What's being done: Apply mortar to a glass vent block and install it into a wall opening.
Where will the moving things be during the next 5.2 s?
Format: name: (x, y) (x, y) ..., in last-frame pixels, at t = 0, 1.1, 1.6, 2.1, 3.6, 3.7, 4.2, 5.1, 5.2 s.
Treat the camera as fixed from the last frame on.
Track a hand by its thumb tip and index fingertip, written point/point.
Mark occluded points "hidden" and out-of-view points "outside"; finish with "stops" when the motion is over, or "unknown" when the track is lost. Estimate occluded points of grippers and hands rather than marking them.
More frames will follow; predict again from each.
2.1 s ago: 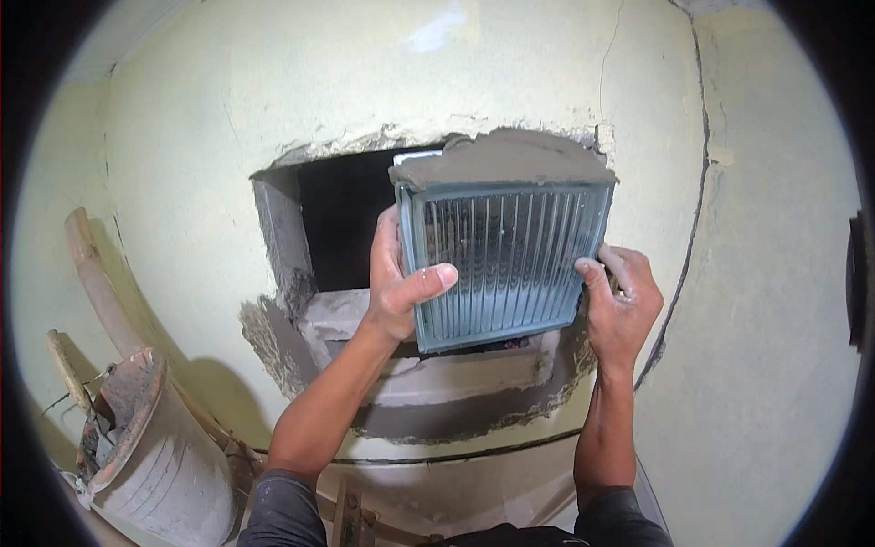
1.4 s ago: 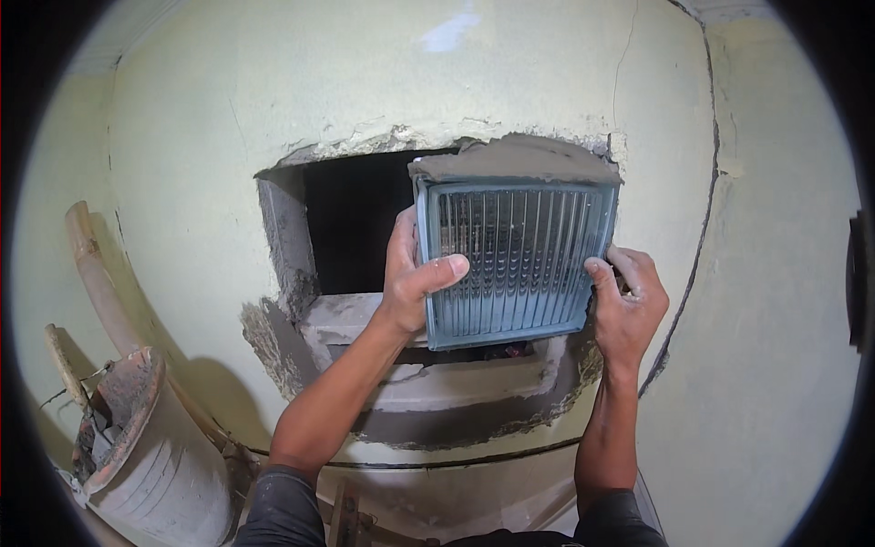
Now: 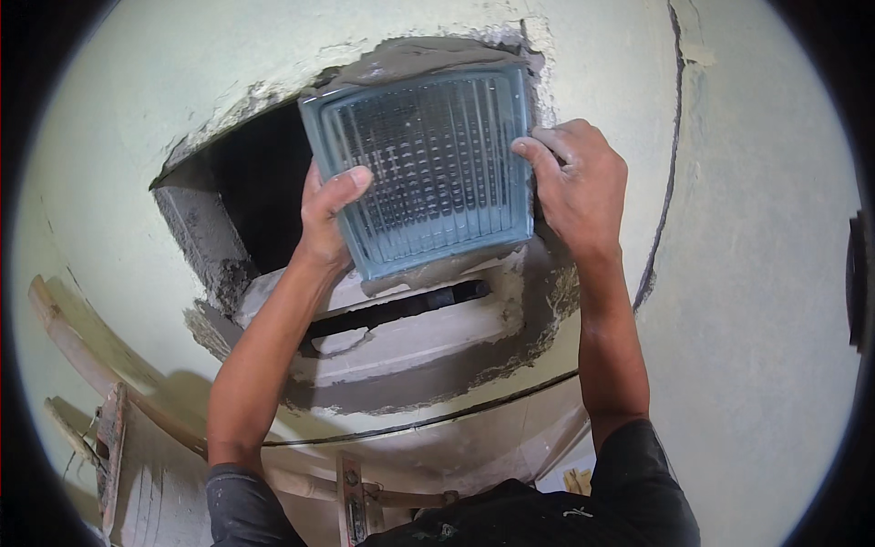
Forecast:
ribbed blue glass block: (427, 171) (421, 165) (420, 160) (422, 159) (416, 156) (419, 159) (414, 159) (390, 162) (391, 159)
left hand: (357, 171)/(385, 144) (370, 182)/(358, 151) (390, 239)/(371, 171) (392, 255)/(375, 170) (379, 246)/(375, 165) (384, 245)/(375, 166) (384, 241)/(372, 182) (379, 237)/(375, 177) (377, 241)/(367, 182)
right hand: (526, 145)/(534, 140) (528, 143)/(548, 146) (545, 136)/(561, 143) (548, 138)/(562, 144) (538, 162)/(545, 154) (542, 161)/(552, 153) (548, 155)/(556, 152) (574, 157)/(577, 149) (586, 177)/(589, 166)

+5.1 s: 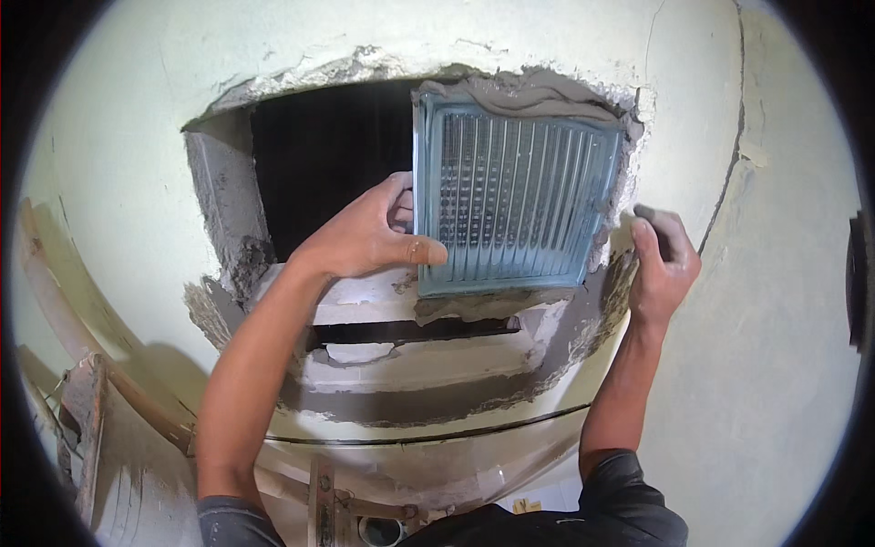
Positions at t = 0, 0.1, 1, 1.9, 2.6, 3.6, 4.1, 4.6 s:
left hand: (450, 258)/(435, 186) (448, 262)/(425, 189) (425, 201)/(414, 184) (444, 235)/(445, 201) (452, 234)/(450, 202) unknown
right hand: (636, 222)/(638, 215) (647, 246)/(650, 235) (581, 223)/(593, 210) (631, 172)/(634, 167) (628, 173)/(632, 172) unknown

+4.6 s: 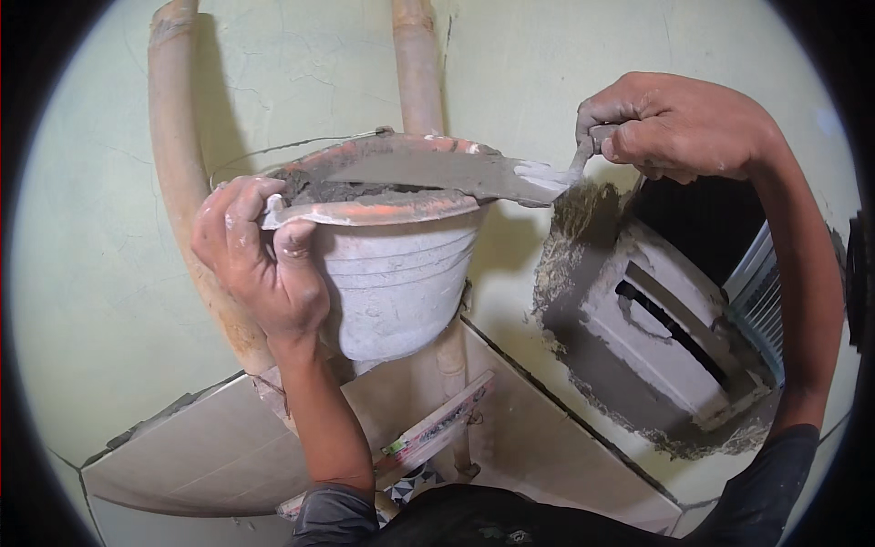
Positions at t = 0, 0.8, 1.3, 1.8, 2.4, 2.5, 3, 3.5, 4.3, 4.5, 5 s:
ribbed blue glass block: (759, 294) (759, 294) (759, 294) (759, 294) (759, 294) (759, 294) (797, 293) (779, 277) (810, 301) stops
wooden-handled steel trowel: (479, 178) (498, 119) (579, 358) (672, 371) (723, 447) (733, 455) (756, 421) (771, 445) (808, 437) (805, 413) (807, 427)
left hand: (315, 213)/(276, 182) (259, 207)/(241, 180) (223, 200)/(218, 171) (488, 348)/(467, 298) (713, 290)/(713, 258) (721, 272)/(716, 251) (742, 276)/(703, 257) (721, 274)/(692, 245) (744, 297)/(707, 266) stops
right hand: (620, 148)/(632, 162) (599, 235)/(610, 214) (597, 428)/(611, 426) (640, 419)/(651, 427) (685, 470)/(691, 476) (696, 474)/(698, 477) (727, 459)/(710, 462) (738, 469)/(718, 477) (755, 463)/(748, 474) (762, 453)/(746, 460) (773, 465)/(757, 471)

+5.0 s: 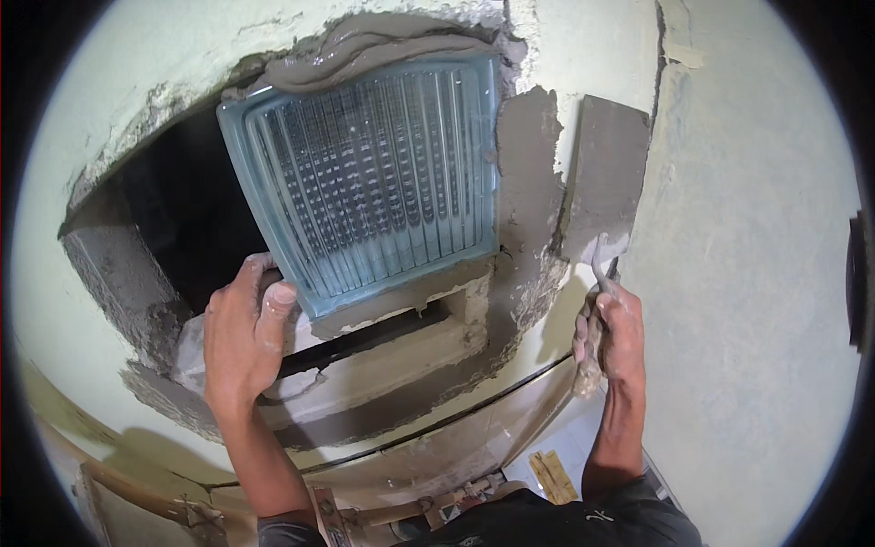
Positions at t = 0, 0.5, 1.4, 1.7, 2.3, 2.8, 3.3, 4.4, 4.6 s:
ribbed blue glass block: (366, 175) (364, 180) (366, 174) (362, 171) (367, 175) (374, 167) (384, 163) (362, 175) (361, 174)
wooden-handled steel trowel: (602, 198) (535, 262) (415, 335) (551, 293) (484, 313) (563, 257) (574, 238) (422, 329) (468, 316)
left hand: (297, 278)/(274, 266) (283, 264)/(278, 254) (243, 241)/(282, 255) (256, 246)/(281, 252) (308, 209)/(297, 186) (341, 299)/(305, 199) (341, 301)/(321, 208) (315, 243)/(315, 213) (315, 242)/(314, 218)
right hand: (602, 290)/(588, 309) (565, 359)/(564, 381) (436, 405)/(456, 398) (514, 375)/(526, 373) (469, 391)/(487, 386) (492, 374)/(487, 376) (507, 356)/(498, 358) (435, 408)/(454, 401) (460, 397)/(474, 393)

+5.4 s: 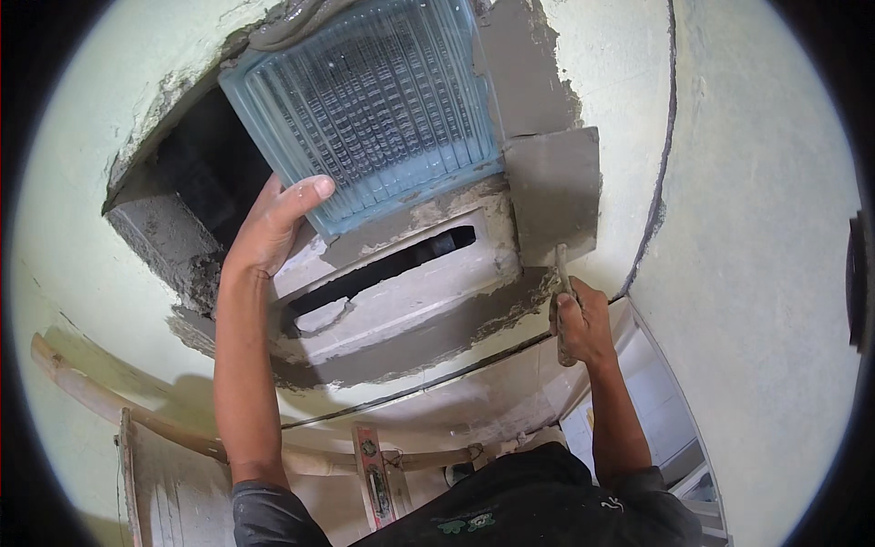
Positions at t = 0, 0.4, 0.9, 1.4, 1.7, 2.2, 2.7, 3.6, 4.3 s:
ribbed blue glass block: (369, 112) (357, 114) (350, 114) (350, 114) (347, 116) (341, 131) (344, 120) stops
wooden-handled steel trowel: (555, 208) (605, 259) (603, 135) (557, 65) (624, 39) (572, 232) (568, 253) (371, 308) (395, 333)
left hand: (329, 181)/(325, 154) (333, 178)/(332, 152) (340, 184)/(336, 152) (343, 189)/(336, 166) (350, 183)/(338, 159) (345, 183)/(335, 159) (331, 174)/(328, 152) (237, 138)/(317, 147) (223, 144)/(291, 146)
right hand: (564, 290)/(562, 309) (594, 319)/(591, 330) (615, 221)/(618, 240) (598, 159)/(594, 194) (664, 141)/(652, 183) (585, 301)/(582, 329) (556, 342)/(545, 367) (423, 384)/(434, 402) (455, 395)/(468, 408)

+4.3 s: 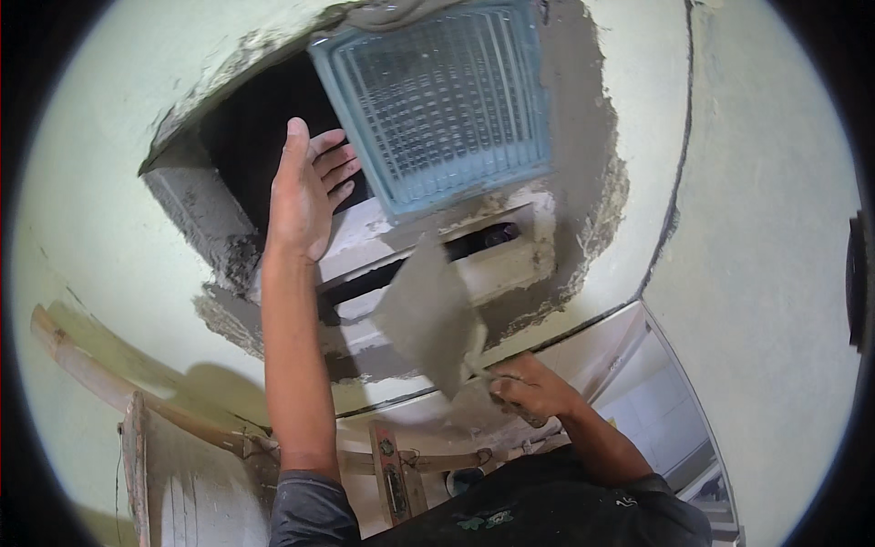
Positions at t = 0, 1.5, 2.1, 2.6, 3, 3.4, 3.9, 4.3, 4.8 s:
ribbed blue glass block: (437, 109) (448, 101) (424, 103) (437, 102) (444, 103) (442, 101) (431, 102) (417, 109) (425, 110)
wooden-handled steel trowel: (435, 325) (575, 268) (544, 30) (560, 11) (639, 30) (614, 27) (619, 45) (547, 66) (538, 60)
left hand: (290, 118)/(347, 135) (417, 234)/(391, 144) (415, 180)/(384, 124) (423, 178)/(393, 124) (422, 181)/(385, 126) (423, 187)/(392, 132) (422, 185)/(384, 133) (425, 185)/(391, 136) (430, 188)/(402, 138)
right hand: (493, 387)/(502, 401) (583, 343)/(580, 362) (596, 169)/(617, 186) (593, 123)/(618, 146) (678, 121)/(681, 162) (664, 100)/(672, 140) (666, 125)/(671, 163) (597, 182)/(606, 209) (563, 174)/(584, 200)

